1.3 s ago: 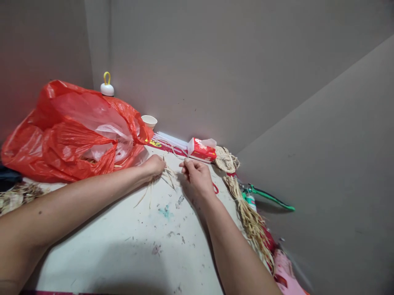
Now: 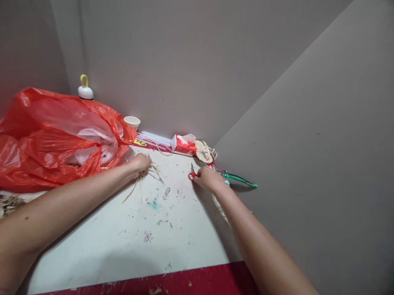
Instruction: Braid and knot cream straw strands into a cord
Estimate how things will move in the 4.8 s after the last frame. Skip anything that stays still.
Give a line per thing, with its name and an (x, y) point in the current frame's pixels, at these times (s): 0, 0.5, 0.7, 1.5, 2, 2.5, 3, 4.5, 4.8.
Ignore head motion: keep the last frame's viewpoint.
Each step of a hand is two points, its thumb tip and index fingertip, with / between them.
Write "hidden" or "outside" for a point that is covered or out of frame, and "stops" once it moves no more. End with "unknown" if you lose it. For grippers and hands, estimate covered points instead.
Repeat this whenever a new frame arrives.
red-handled scissors: (193, 175) (194, 175) (193, 172) (163, 184) (163, 179) (162, 179) (162, 179) (203, 190) (203, 190)
right hand: (196, 177)/(198, 179) (193, 180)/(199, 182) (192, 176)/(197, 179) (159, 188)/(171, 196) (159, 182)/(168, 189) (160, 182)/(169, 189) (161, 181)/(169, 190) (153, 160)/(153, 170) (168, 158)/(171, 166)

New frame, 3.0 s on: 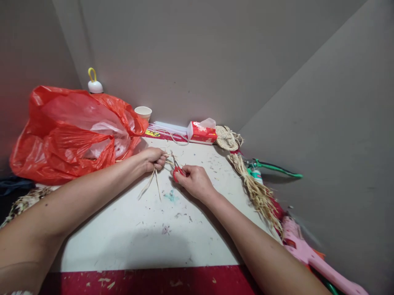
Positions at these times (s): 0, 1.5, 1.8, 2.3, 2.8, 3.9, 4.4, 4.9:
red-handled scissors: (177, 170) (231, 180) stops
right hand: (176, 173)/(186, 182) (167, 151)/(167, 161) (183, 147)/(187, 156) (202, 132)/(207, 140) (218, 125)/(224, 128) (188, 148)/(190, 148) (176, 153)/(177, 158) (172, 153)/(176, 158)

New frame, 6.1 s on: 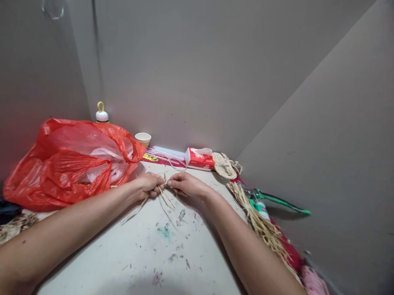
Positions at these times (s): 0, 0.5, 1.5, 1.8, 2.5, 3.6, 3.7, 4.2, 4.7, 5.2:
left hand: (166, 182)/(164, 184) (165, 183)/(165, 182) (166, 180)/(166, 183) (168, 180)/(167, 183) (170, 178)/(168, 184) (170, 181)/(166, 186) (170, 181)/(165, 187) (169, 184)/(167, 190) (169, 184)/(170, 190) (165, 183)/(165, 188)
right hand: (167, 183)/(172, 189) (172, 177)/(172, 175) (171, 184)/(172, 189) (179, 178)/(180, 176) (168, 179)/(173, 180) (172, 185)/(172, 186) (172, 184)/(171, 186) (171, 185)/(174, 190) stops

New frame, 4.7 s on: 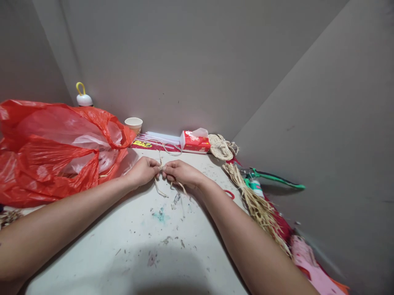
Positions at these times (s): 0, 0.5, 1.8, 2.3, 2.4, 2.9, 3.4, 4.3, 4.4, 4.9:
braided cream straw strands: (161, 169) (160, 171) (170, 174) (164, 170) (164, 170) (165, 172) (165, 172) stops
left hand: (162, 170)/(163, 176) (157, 169)/(158, 175) (168, 167)/(167, 177) (166, 170)/(165, 174) (165, 169)/(164, 174) (147, 154)/(148, 157) (165, 166)/(161, 172) (163, 168)/(161, 174) (163, 168)/(162, 172) (164, 169)/(163, 169)

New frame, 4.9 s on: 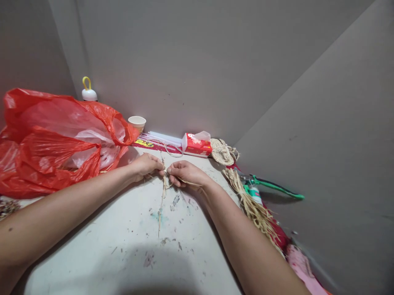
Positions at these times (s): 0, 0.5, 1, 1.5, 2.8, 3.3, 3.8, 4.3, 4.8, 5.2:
left hand: (165, 169)/(164, 169) (166, 169)/(165, 170) (167, 169)/(164, 169) (170, 168)/(163, 169) (168, 169)/(167, 165) (166, 173)/(168, 175) (164, 174)/(161, 179) (165, 189)/(167, 193) (159, 150)/(158, 153) (172, 175)/(170, 177)
right hand: (166, 172)/(171, 175) (168, 171)/(171, 175) (165, 173)/(169, 179) (163, 180)/(165, 189) (165, 168)/(165, 174) (165, 173)/(168, 176) (165, 172)/(168, 176) (162, 172)/(173, 175) (167, 168)/(168, 172) (167, 170)/(173, 173)

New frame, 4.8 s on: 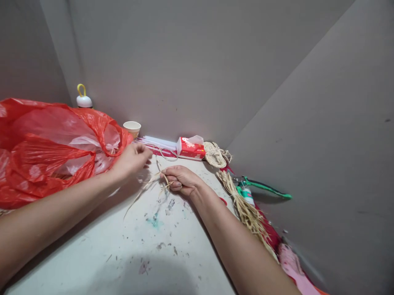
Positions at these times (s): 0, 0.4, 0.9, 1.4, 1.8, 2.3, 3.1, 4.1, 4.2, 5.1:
bundle of cream straw: (245, 210) (245, 210) (245, 210) (245, 210) (245, 210) (245, 210) (245, 210) (245, 210) (249, 211) (260, 211)
braided cream straw strands: (161, 175) (163, 175) (162, 177) (162, 177) (162, 178) (160, 177) (153, 178) (156, 176) stops
left hand: (154, 154)/(153, 157) (167, 179)/(165, 180) (160, 176)/(161, 180) (163, 175)/(159, 180) stops
right hand: (163, 172)/(163, 175) (162, 174)/(169, 177) (162, 176)/(164, 179) (161, 178)/(164, 181) (166, 178)/(169, 183) (160, 184)/(158, 193) (154, 178)/(158, 184) (232, 179)/(233, 181) (234, 176)/(234, 177) (246, 159)/(246, 165)

